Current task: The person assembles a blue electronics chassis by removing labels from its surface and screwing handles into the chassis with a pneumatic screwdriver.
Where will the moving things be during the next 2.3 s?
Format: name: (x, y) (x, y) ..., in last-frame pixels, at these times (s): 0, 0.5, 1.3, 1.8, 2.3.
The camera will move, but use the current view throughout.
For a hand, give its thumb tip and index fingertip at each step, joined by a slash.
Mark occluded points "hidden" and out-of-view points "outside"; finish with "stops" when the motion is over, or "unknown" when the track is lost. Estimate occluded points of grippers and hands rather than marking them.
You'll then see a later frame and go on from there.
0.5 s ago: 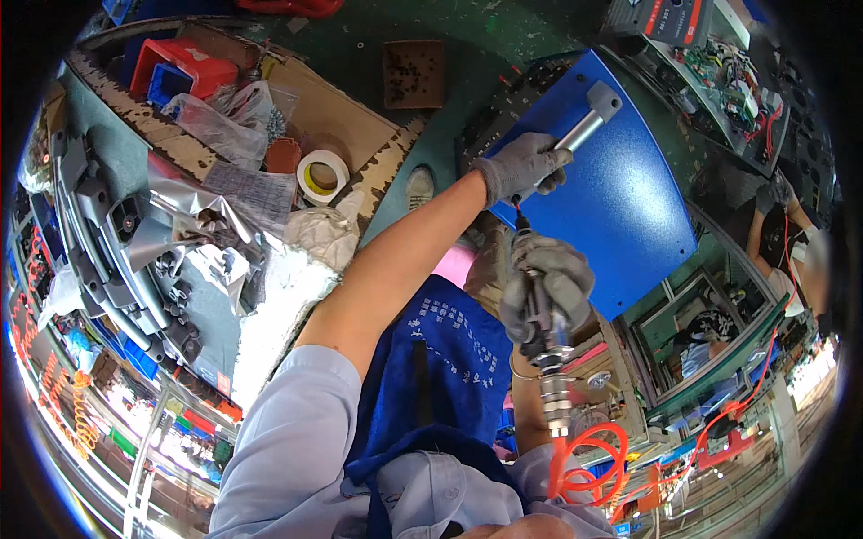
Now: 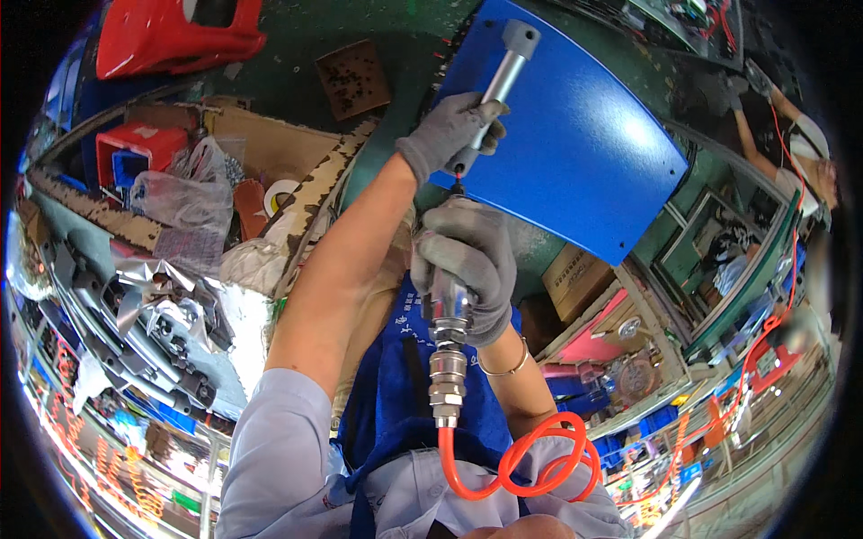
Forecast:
pneumatic screwdriver with orange coiled hose: (450, 296) (504, 288) (516, 256) (510, 255) (546, 284)
right hand: (422, 269)/(433, 243) (460, 250)/(502, 245) (471, 196)/(513, 183) (464, 200)/(504, 193) (493, 222)/(546, 211)

